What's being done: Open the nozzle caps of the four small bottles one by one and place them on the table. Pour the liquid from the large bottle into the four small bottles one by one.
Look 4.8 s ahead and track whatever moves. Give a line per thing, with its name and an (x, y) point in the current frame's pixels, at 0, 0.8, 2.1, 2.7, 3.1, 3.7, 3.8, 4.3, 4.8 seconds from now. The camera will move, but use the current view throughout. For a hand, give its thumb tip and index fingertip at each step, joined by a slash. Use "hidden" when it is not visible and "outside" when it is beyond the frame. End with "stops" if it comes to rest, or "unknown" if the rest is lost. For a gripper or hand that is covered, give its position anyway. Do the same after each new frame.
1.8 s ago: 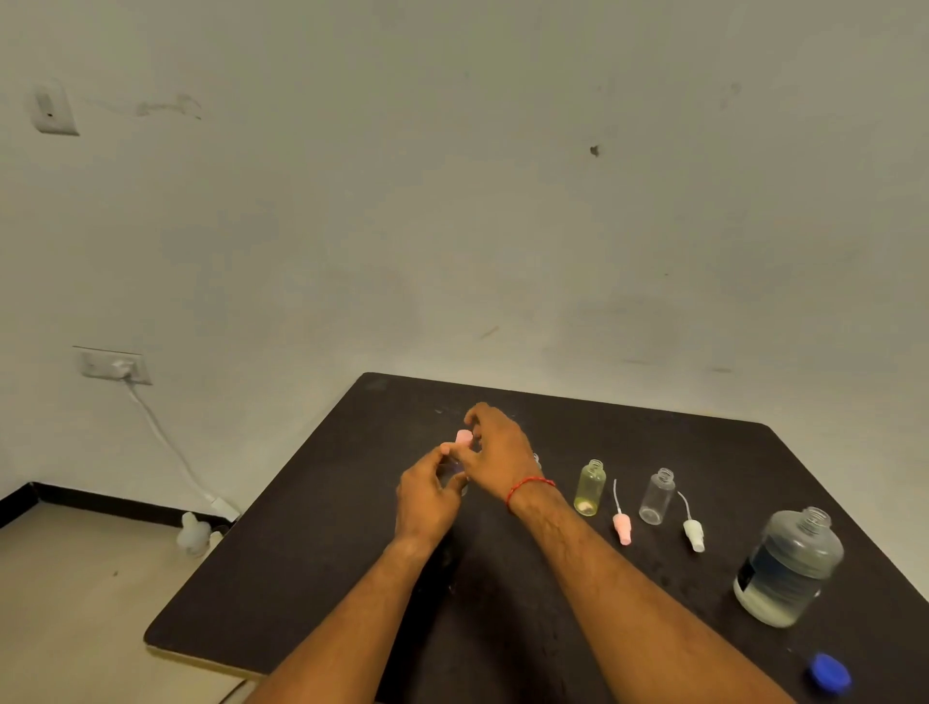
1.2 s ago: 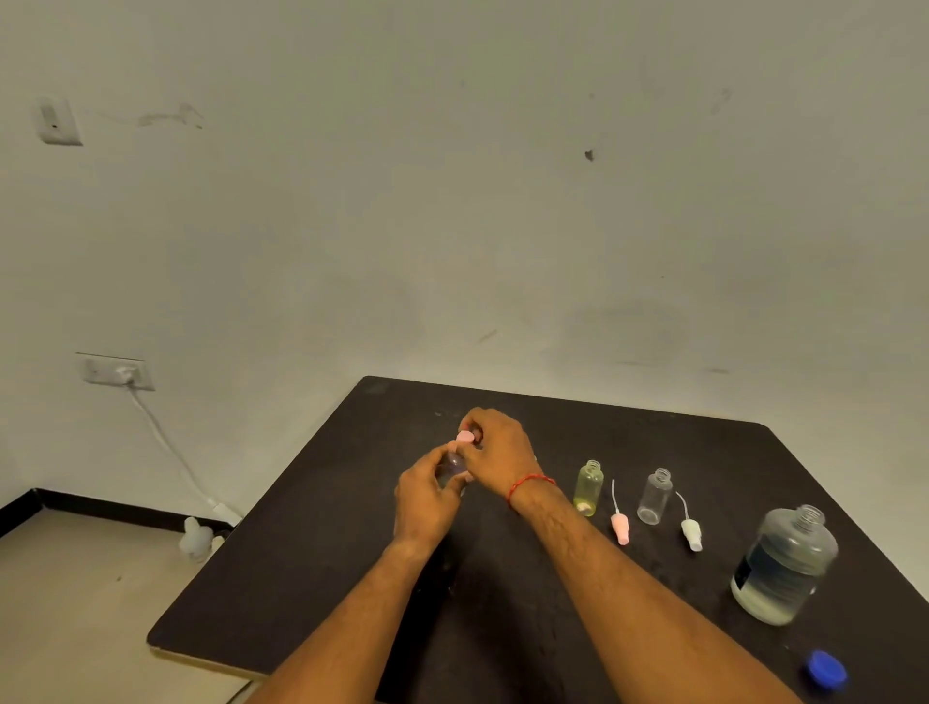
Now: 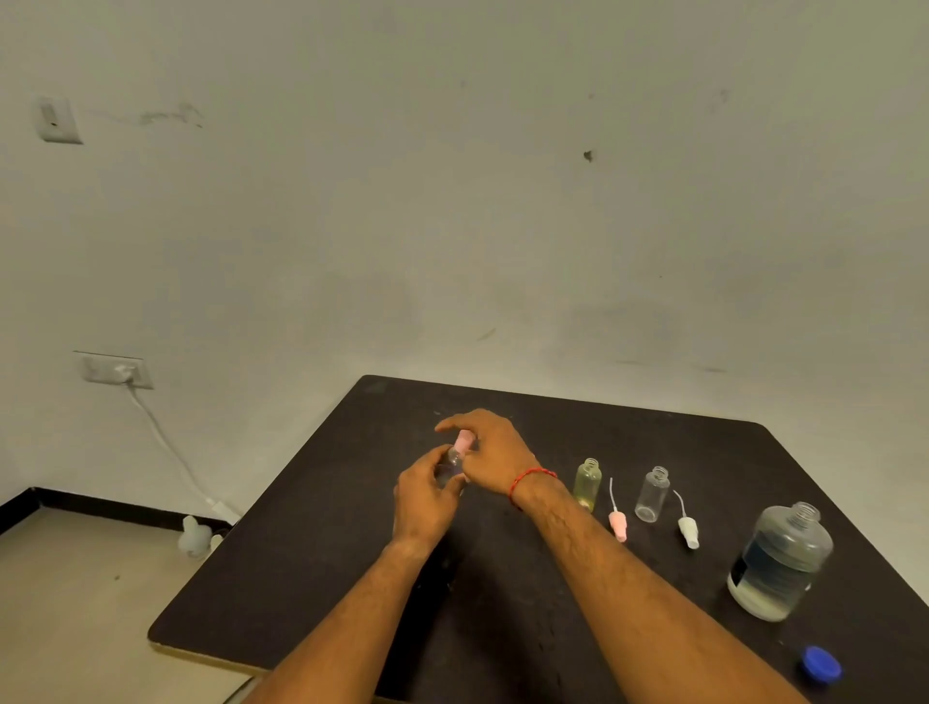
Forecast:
pink round cap: (464, 440) (486, 451) (484, 489) stops
left hand: (469, 477)/(463, 452) (465, 475)/(448, 449) (464, 476)/(456, 448) (464, 486)/(454, 456) (463, 486)/(445, 454) (457, 475)/(448, 461) (474, 477)/(473, 469) (627, 515)/(622, 497) (684, 516)/(636, 473)
right hand: (456, 457)/(440, 433) (484, 459)/(478, 437) (486, 488)/(483, 491) (490, 486)/(496, 497) (496, 518)/(504, 501) (540, 513)/(549, 510) (557, 513)/(565, 509) (681, 541)/(693, 534) (780, 560)/(850, 556)

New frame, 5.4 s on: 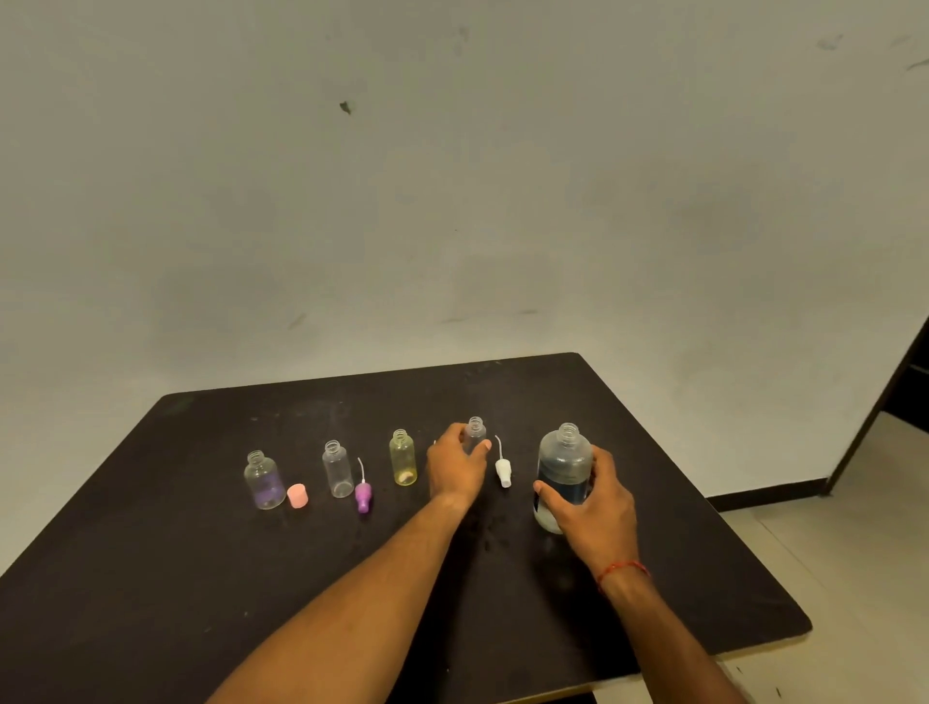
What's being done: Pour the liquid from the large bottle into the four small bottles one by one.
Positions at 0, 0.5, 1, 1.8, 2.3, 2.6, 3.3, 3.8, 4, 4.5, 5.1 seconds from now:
small clear bottle: (475, 440) (485, 424) (477, 427) (474, 429) (476, 429) (477, 429) (477, 428) (475, 428) (475, 428) (477, 429) (485, 430)
large clear bottle with blue label: (563, 478) (550, 438) (544, 424) (547, 415) (551, 407) (551, 405) (551, 403) (549, 403) (549, 403) (551, 404) (555, 417)
left hand: (487, 441)/(478, 436) (501, 428)/(489, 402) (494, 435)/(484, 405) (489, 438)/(484, 410) (493, 436)/(486, 409) (494, 436)/(487, 408) (492, 435)/(481, 403) (490, 436)/(482, 406) (490, 436)/(484, 407) (493, 438)/(482, 407) (501, 440)/(490, 407)
right hand: (534, 487)/(577, 444) (525, 459)/(552, 405) (534, 452)/(541, 389) (541, 441)/(538, 376) (545, 440)/(537, 369) (547, 437)/(536, 364) (549, 435)/(535, 362) (550, 436)/(531, 363) (550, 437)/(532, 363) (551, 436)/(535, 365) (550, 442)/(545, 373)

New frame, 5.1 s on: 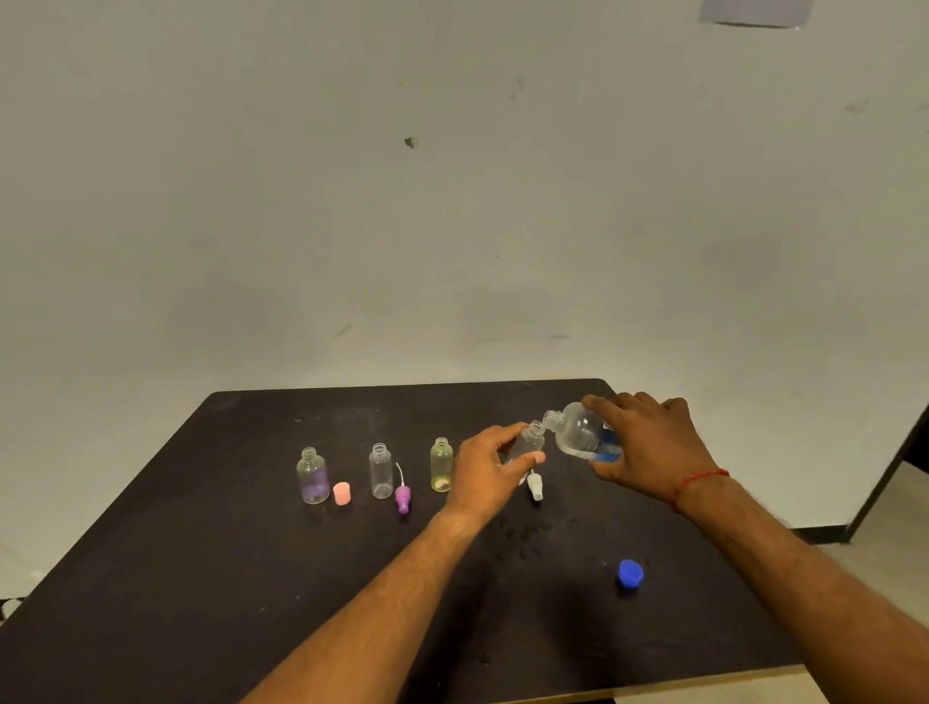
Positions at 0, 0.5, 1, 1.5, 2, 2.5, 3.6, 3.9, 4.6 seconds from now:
small clear bottle: (525, 443) (521, 455) (510, 461) stops
small yellow bottle: (441, 466) (441, 466) (441, 466) (441, 466) (441, 466) (441, 466) (453, 443) stops
large clear bottle with blue label: (591, 435) (599, 459) (603, 476) (596, 479) (580, 476) (558, 474) (522, 439) (521, 439) (524, 427)
left hand: (542, 453)/(531, 421) (532, 458)/(525, 436) (520, 463)/(511, 447) (521, 468)/(505, 438) (484, 458)/(479, 455) (450, 458)/(422, 437) (469, 451)/(456, 426) stops
right hand: (587, 458)/(585, 393) (575, 474)/(600, 428) (578, 485)/(609, 445) (571, 491)/(602, 449) (556, 490)/(587, 444) (534, 490)/(563, 441) (509, 468)/(519, 402) (513, 465)/(516, 402) (518, 451)/(512, 390)

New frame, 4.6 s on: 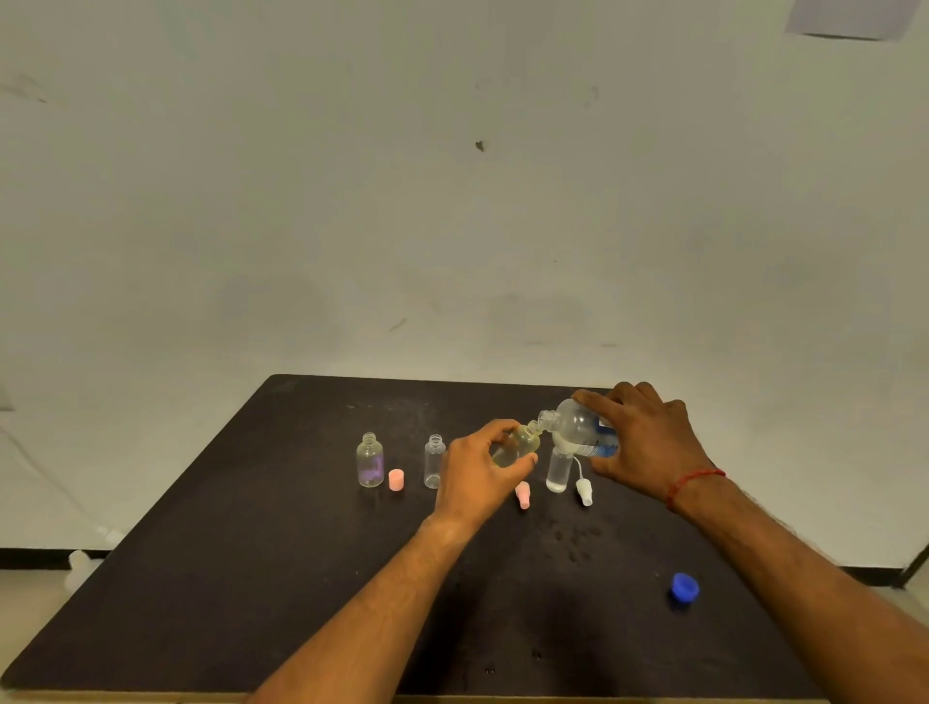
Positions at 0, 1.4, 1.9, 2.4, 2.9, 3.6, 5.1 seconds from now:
small yellow bottle: (517, 444) (516, 444) (515, 443) (516, 443) (517, 444) (518, 444) (497, 458)
large clear bottle with blue label: (588, 430) (588, 421) (587, 421) (587, 419) (587, 419) (589, 419) (619, 488)
left hand: (534, 453)/(521, 425) (534, 452)/(520, 421) (532, 452)/(518, 421) (531, 453)/(519, 423) (533, 453)/(520, 424) (535, 454)/(524, 426) (506, 459)/(494, 440)
right hand: (581, 453)/(577, 393) (583, 440)/(573, 381) (581, 436)/(571, 380) (579, 437)/(570, 382) (580, 436)/(570, 379) (583, 438)/(572, 381) (597, 502)/(622, 453)

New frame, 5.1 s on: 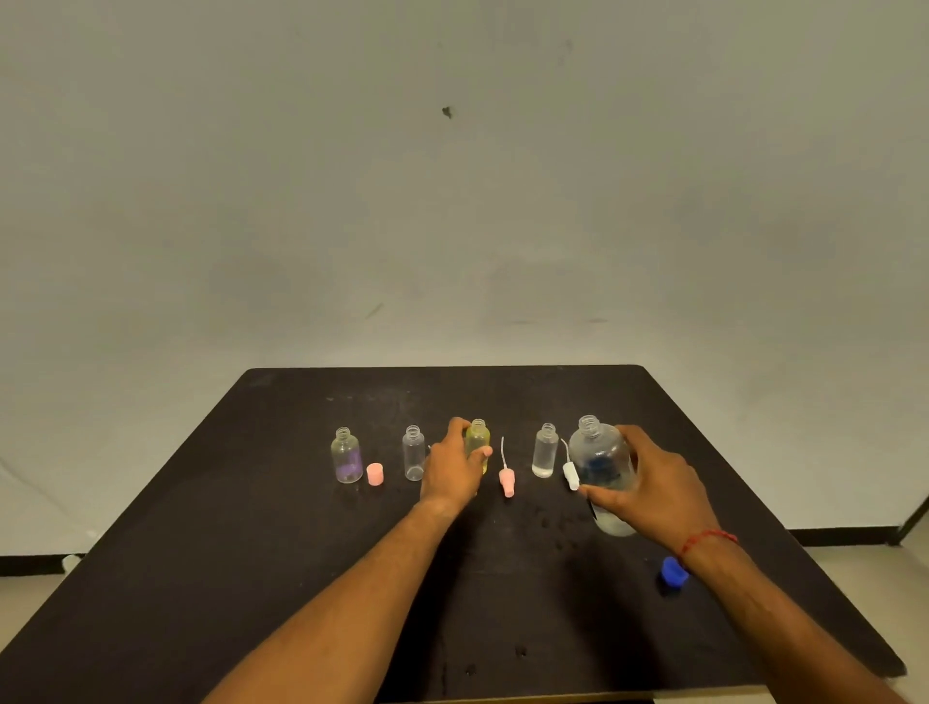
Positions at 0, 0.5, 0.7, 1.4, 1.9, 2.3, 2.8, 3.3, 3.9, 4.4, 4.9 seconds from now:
large clear bottle with blue label: (602, 473) (612, 475) (610, 474) (569, 471) (545, 470) (519, 452) (489, 436) (493, 431) (494, 423) stops
left hand: (487, 446)/(474, 427) (485, 450)/(474, 435) (487, 450)/(467, 419) (429, 455)/(397, 433) (423, 454)/(412, 445) (425, 450)/(418, 425) (425, 458)/(423, 429) (424, 462)/(428, 437) (422, 463)/(425, 433) stops
right hand: (579, 490)/(605, 436) (588, 491)/(618, 439) (587, 489)/(615, 437) (542, 491)/(571, 430) (517, 487)/(546, 428) (491, 476)/(513, 412) (472, 461)/(481, 392) (484, 457)/(479, 385) (491, 444)/(473, 378) (495, 439)/(473, 374) (501, 438)/(475, 374)

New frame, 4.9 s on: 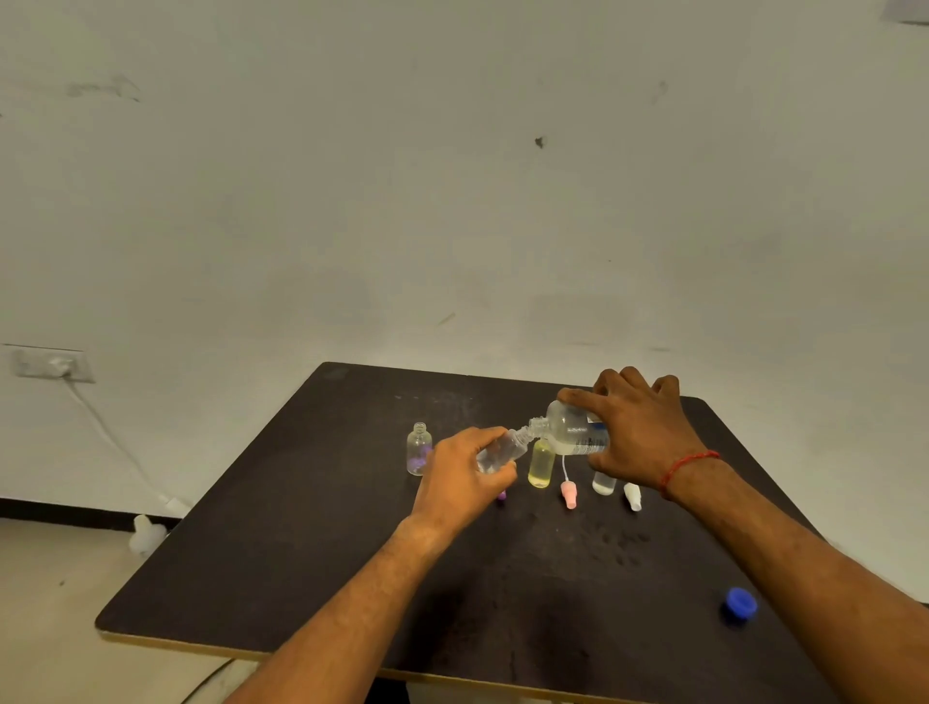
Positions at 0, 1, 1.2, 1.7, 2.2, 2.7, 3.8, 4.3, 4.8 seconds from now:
small clear bottle: (502, 450) (503, 451) (503, 451) (504, 453) (506, 452) (507, 454) (472, 456) stops
large clear bottle with blue label: (581, 428) (581, 428) (582, 427) (582, 427) (585, 427) (584, 431) (590, 488) (590, 496) (575, 489)
left hand: (509, 461)/(508, 430) (508, 466)/(516, 444) (510, 465)/(518, 443) (513, 466)/(517, 439) (517, 463)/(518, 433) (516, 467)/(516, 439) (481, 458)/(468, 444) (484, 459)/(473, 443) (451, 448)/(450, 452)
right hand: (581, 447)/(561, 384) (583, 447)/(559, 383) (583, 446)/(560, 382) (584, 446)/(560, 382) (587, 447)/(563, 382) (584, 450)/(565, 386) (565, 508)/(594, 451) (565, 515)/(593, 458) (550, 509)/(578, 450)

